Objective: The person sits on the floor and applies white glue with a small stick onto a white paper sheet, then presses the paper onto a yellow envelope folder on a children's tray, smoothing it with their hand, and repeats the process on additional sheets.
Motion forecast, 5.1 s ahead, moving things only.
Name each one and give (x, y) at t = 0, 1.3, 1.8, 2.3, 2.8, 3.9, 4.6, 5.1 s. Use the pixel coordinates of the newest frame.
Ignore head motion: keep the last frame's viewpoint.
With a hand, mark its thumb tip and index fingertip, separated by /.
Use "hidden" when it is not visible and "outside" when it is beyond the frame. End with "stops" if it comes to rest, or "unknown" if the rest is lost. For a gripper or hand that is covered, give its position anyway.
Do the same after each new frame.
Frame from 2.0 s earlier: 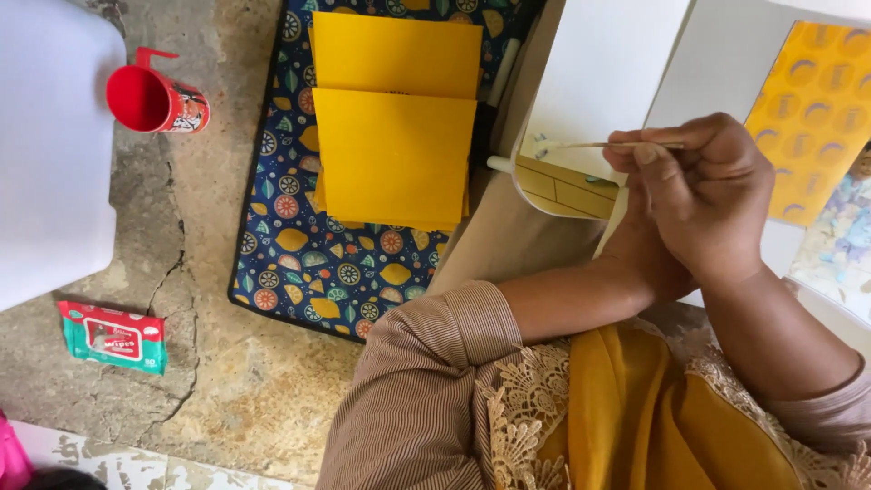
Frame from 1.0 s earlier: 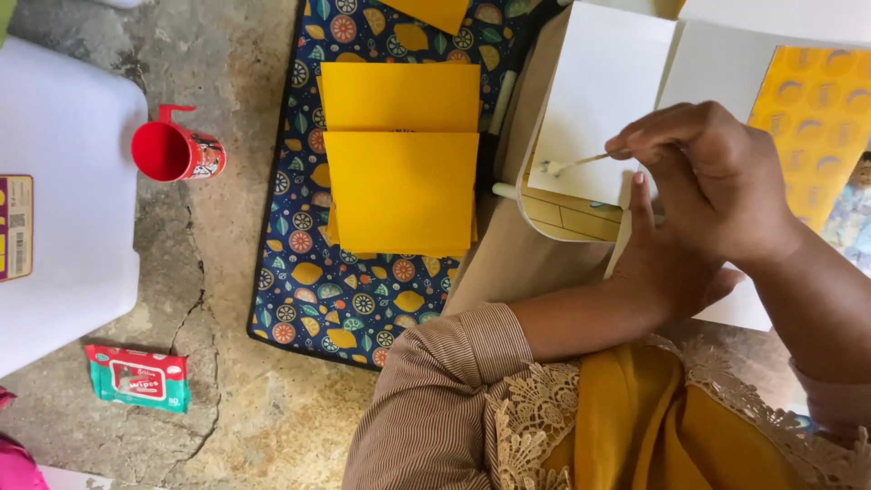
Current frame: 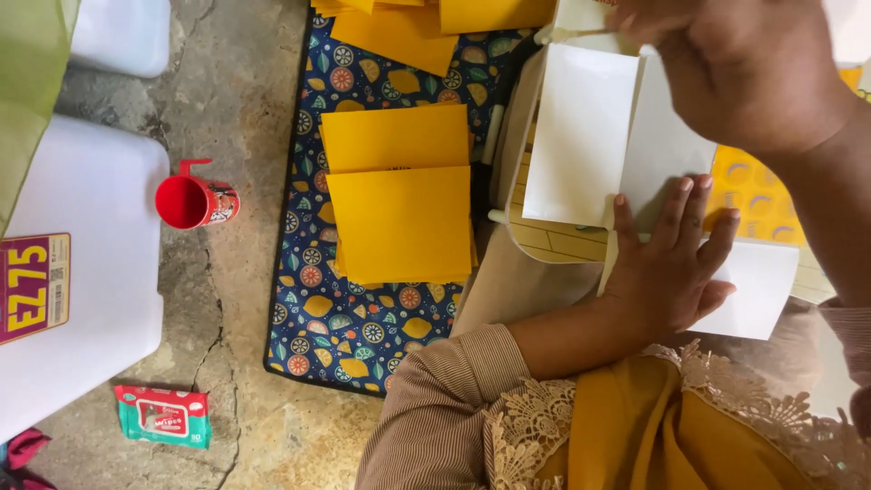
small glue stick applicator: (592, 33) (604, 59) (745, 116) outside outside outside hidden hidden
yellow patterned paper cover with white flaps: (694, 152) (698, 157) (708, 154) (706, 145) (720, 152) (701, 163) (693, 162) (697, 168)
left hand: (725, 285)/(727, 213) (723, 285)/(725, 211) (724, 286)/(718, 210) (706, 276)/(709, 201) (700, 281)/(703, 213) (713, 280)/(698, 211) (480, 147)/(493, 109) (568, 178)/(599, 104)
right hand: (641, 7)/(643, 29) (646, 56)/(632, 63) (789, 150)/(801, 151) outside outside (707, 166)/(756, 90) (679, 184)/(743, 95) (694, 196)/(747, 105)

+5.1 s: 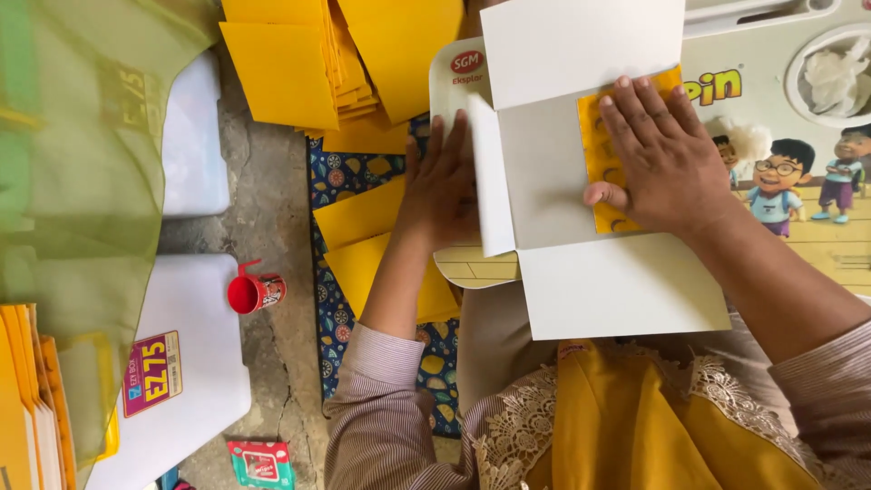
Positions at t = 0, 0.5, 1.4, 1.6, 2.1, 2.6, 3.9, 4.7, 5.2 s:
yellow patterned paper cover with white flaps: (588, 166) (594, 159) (595, 158) (599, 156) (605, 156) (597, 158) (599, 153) (601, 157) (596, 162)
left hand: (486, 209)/(485, 142) (521, 200)/(514, 135) (542, 255)/(540, 125) (542, 258)/(557, 137) (554, 235)/(556, 135) (577, 202)/(568, 125) (606, 219)/(590, 115) (599, 190)/(565, 124) (552, 173)/(548, 138)
right hand: (585, 193)/(611, 98) (610, 198)/(629, 80) (588, 206)/(615, 89) (588, 205)/(614, 88) (576, 216)/(611, 93) (570, 205)/(604, 102) (607, 187)/(614, 91) (597, 189)/(616, 89) (593, 184)/(610, 90)

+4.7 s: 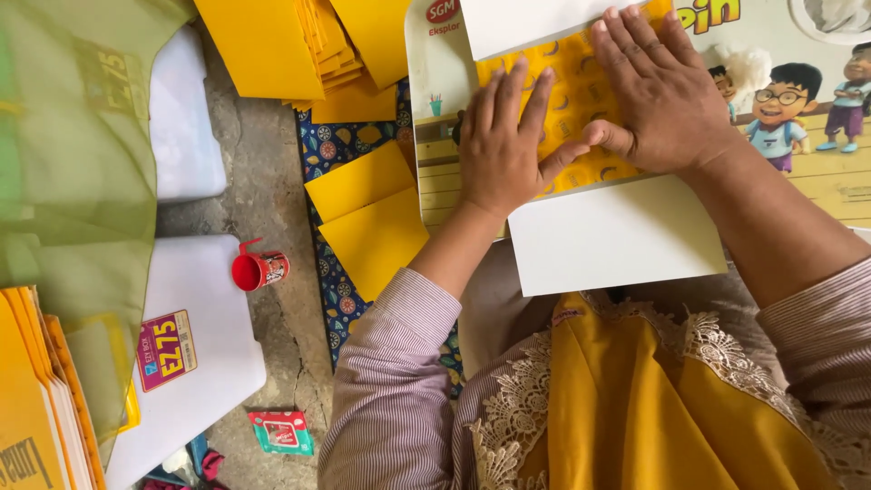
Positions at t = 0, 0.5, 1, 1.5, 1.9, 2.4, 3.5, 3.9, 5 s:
yellow patterned paper cover with white flaps: (588, 102) (583, 109) (580, 108) (570, 110) (576, 110) (573, 113) (571, 108) (584, 108) (598, 109)
left hand: (588, 140)/(547, 70) (536, 125)/(533, 89) (556, 152)/(533, 76) (561, 118)/(528, 75) (568, 119)/(523, 47) (641, 82)/(617, 14) (627, 126)/(603, 44) (643, 123)/(617, 42) (640, 120)/(626, 41)
right hand: (582, 137)/(602, 25) (579, 131)/(595, 27) (662, 69)/outside (850, 0)/outside (858, 41)/outside (863, 46)/outside (791, 85)/outside (666, 230)/(661, 209) outside

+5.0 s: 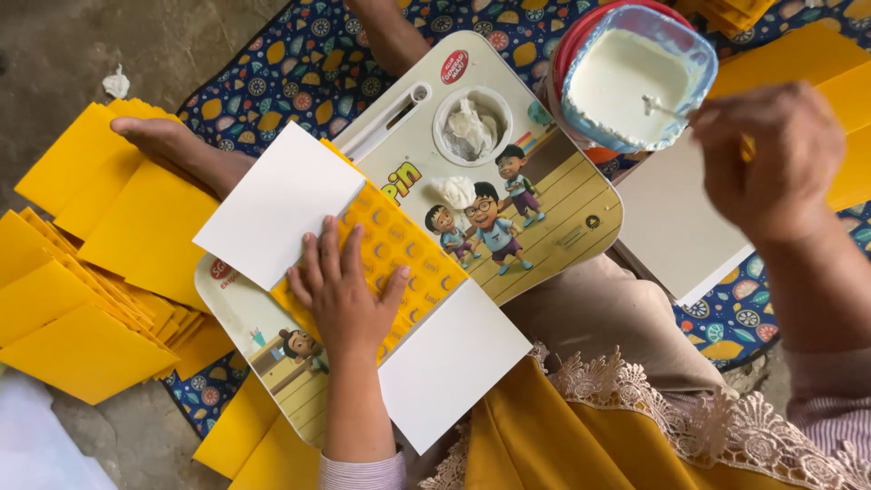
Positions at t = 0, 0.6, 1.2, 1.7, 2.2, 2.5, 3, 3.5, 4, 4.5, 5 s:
small glue stick applicator: (678, 116) (643, 70) (649, 58) (643, 56) (630, 56) (620, 53) (593, 61) (382, 117) (340, 148) (349, 180) (340, 191)
left hand: (404, 269)/(358, 227) (402, 267)/(358, 227) (403, 267)/(358, 226) (402, 268)/(357, 227) (401, 267)/(357, 226) (400, 267)/(355, 227) (402, 266)/(351, 226) (402, 254)/(351, 209) stops
right hand: (706, 99)/(714, 128) (676, 35)/(692, 34) (697, 6)/(707, 9) outside (708, 7)/(711, 4) (694, 11)/(699, 5) (660, 33)/(645, 24) (448, 96)/(428, 100) (397, 117)/(382, 115) (378, 167)/(375, 164) (368, 172)/(362, 181)

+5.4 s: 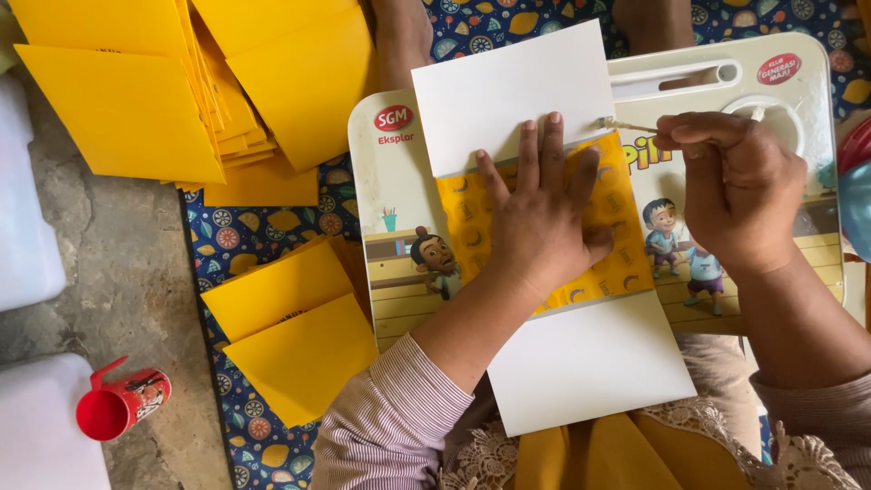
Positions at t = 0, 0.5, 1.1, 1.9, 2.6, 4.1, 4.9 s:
small glue stick applicator: (651, 129) (633, 78) (607, 17) (647, 134) (632, 137) (523, 57) (447, 136)
right hand: (690, 128)/(688, 135) (674, 70)/(670, 71) outside/(637, 1) (693, 152)/(679, 155) (667, 160)/(659, 166) (571, 46)/(556, 56) (483, 109)/(466, 119)

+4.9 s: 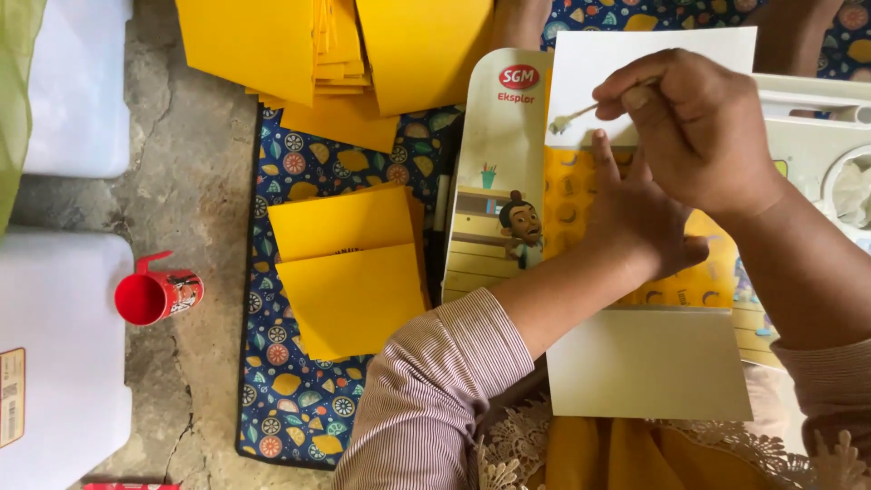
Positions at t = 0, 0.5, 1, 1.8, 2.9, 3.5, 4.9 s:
small glue stick applicator: (592, 108) (588, 89) (579, 86) (564, 81) hidden (762, 169) (810, 68)
right hand: (643, 88)/(621, 94) (643, 56)/(626, 70) unknown

